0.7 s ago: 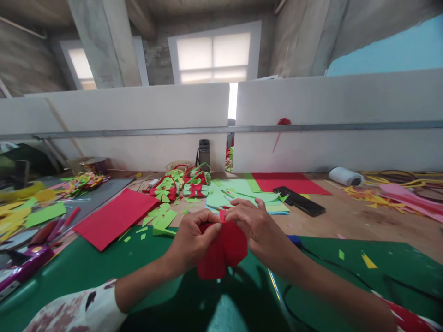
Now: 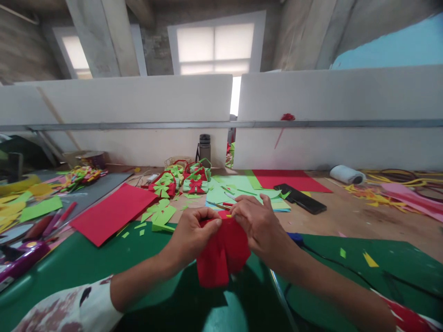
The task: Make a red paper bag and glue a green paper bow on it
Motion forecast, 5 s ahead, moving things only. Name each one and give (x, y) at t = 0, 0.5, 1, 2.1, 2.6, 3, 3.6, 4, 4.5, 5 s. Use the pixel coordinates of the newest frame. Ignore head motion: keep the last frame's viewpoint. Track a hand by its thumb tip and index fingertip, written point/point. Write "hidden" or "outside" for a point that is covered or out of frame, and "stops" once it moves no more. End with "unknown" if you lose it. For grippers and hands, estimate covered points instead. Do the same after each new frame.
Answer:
red paper bag: (222, 249) (219, 243) (215, 223) (215, 224) (217, 231) (220, 227) (221, 222) (221, 221) (217, 221) (220, 225)
left hand: (225, 221)/(222, 228) (211, 208)/(208, 210) (200, 197)/(196, 199) (207, 220)/(210, 220) (214, 235)/(217, 231) (207, 227)/(216, 231) (213, 232)/(217, 237) (214, 242)/(214, 244) (212, 228)/(219, 227) (220, 240)/(227, 237)
right hand: (240, 213)/(234, 221) (249, 199)/(240, 192) (233, 233)/(232, 245) (233, 223)/(235, 223) (229, 234)/(220, 231) (233, 225)/(225, 227) (239, 216)/(226, 224) (240, 216)/(227, 225) (236, 216)/(231, 220) (235, 235)/(224, 226)

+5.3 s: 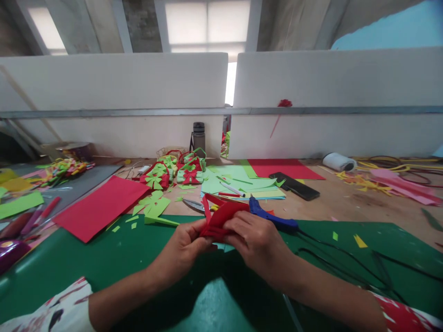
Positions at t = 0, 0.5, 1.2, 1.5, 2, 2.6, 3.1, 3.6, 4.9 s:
red paper bag: (221, 219) (223, 228) (223, 215) (223, 214) (227, 217) (230, 212) (224, 229) (219, 226) (214, 223)
left hand: (221, 240)/(229, 226) (204, 224)/(229, 230) (192, 205)/(218, 212) (199, 213)/(225, 218) (202, 217)/(235, 230) (217, 223)/(227, 229) (213, 224)/(214, 221) (205, 219)/(205, 214) (202, 212)/(198, 195)
right hand: (225, 231)/(223, 235) (229, 234)/(228, 243) (222, 239)/(223, 250) (224, 244)/(224, 256) (221, 247)/(212, 245) (228, 232)/(220, 228) (237, 212)/(231, 197) (230, 220)/(228, 216) (230, 217)/(226, 201)

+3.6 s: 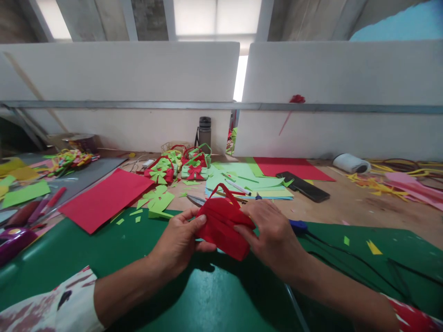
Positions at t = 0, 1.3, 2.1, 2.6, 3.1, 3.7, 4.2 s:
red paper bag: (226, 225) (221, 222) (225, 228) (225, 235) (226, 230) (227, 238) (226, 240)
left hand: (212, 217)/(211, 212) (210, 210)/(204, 192) (204, 216)/(209, 206) (208, 220)/(208, 222) (204, 217)/(206, 219) (203, 219)/(208, 217) (198, 219)/(201, 222)
right hand: (238, 219)/(235, 215) (238, 216)/(234, 199) (243, 215)/(238, 218) (235, 220)/(230, 224) (241, 220)/(226, 211) (247, 219)/(235, 214) (250, 222)/(242, 229)

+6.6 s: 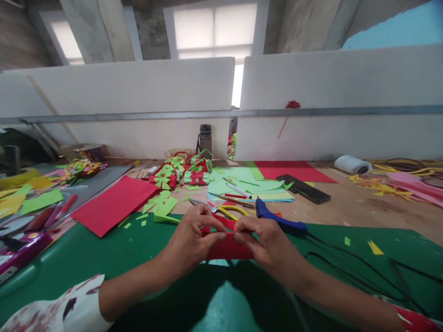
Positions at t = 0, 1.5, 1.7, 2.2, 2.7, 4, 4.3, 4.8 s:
red paper bag: (227, 241) (232, 240) (230, 236) (230, 231) (242, 224) stops
left hand: (224, 232)/(226, 236) (227, 239)/(239, 243) (225, 236)/(230, 244) (223, 229)/(232, 237) (245, 218)/(249, 228) (240, 226)/(248, 237) (240, 226)/(245, 237) (241, 227)/(251, 237)
right hand: (235, 233)/(240, 245) (237, 234)/(234, 239) (239, 231)/(239, 227) (239, 226)/(238, 233) (252, 217)/(248, 227) (253, 229)/(241, 230) (251, 229)/(240, 229) (252, 220)/(245, 228)

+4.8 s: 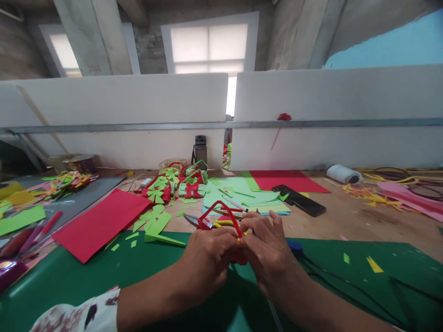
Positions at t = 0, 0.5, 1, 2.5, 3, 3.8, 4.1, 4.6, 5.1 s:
red paper bag: (235, 247) (237, 236) (236, 241) (241, 244) (243, 244) (239, 245) (241, 242) (244, 242) (250, 240)
left hand: (236, 250)/(247, 262) (221, 230)/(227, 242) (232, 246)/(243, 252) (235, 239)/(235, 244) (230, 235)/(236, 241) (232, 242)/(239, 250) (231, 237)/(234, 244) (229, 231)/(233, 240) (215, 208)/(229, 227)
right hand: (248, 242)/(241, 251) (266, 228)/(255, 236) (249, 241)/(239, 249) (259, 230)/(253, 243) (259, 229)/(255, 243) (257, 232)/(249, 244) (262, 231)/(254, 243) (260, 229)/(259, 242) (257, 221)/(262, 237)

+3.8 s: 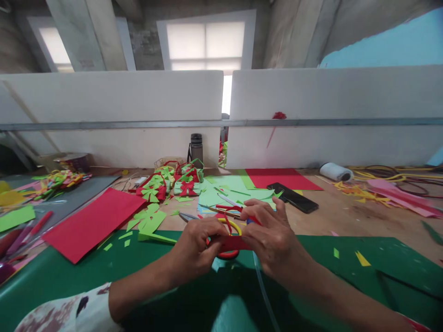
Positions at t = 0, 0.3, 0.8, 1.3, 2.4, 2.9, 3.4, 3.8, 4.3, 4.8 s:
red paper bag: (232, 242) (234, 239) (237, 239) (242, 237) (222, 227) (221, 224) (223, 226) (221, 224) (223, 221) (225, 227)
left hand: (225, 239)/(232, 247) (224, 234)/(227, 241) (222, 228)/(226, 237) (208, 206)/(222, 225) (195, 224)/(241, 223) (205, 259)/(251, 234) (206, 252)/(250, 254) (204, 257)/(253, 234) (206, 245)/(244, 224) (203, 240)/(244, 226)
right hand: (249, 229)/(242, 240) (254, 228)/(246, 239) (253, 226)/(251, 239) (249, 217)/(254, 233) (248, 229)/(246, 225) (233, 244)/(227, 249) (244, 250)/(230, 254) (244, 253)/(227, 260) (238, 252)/(223, 247) (246, 241)/(234, 219)

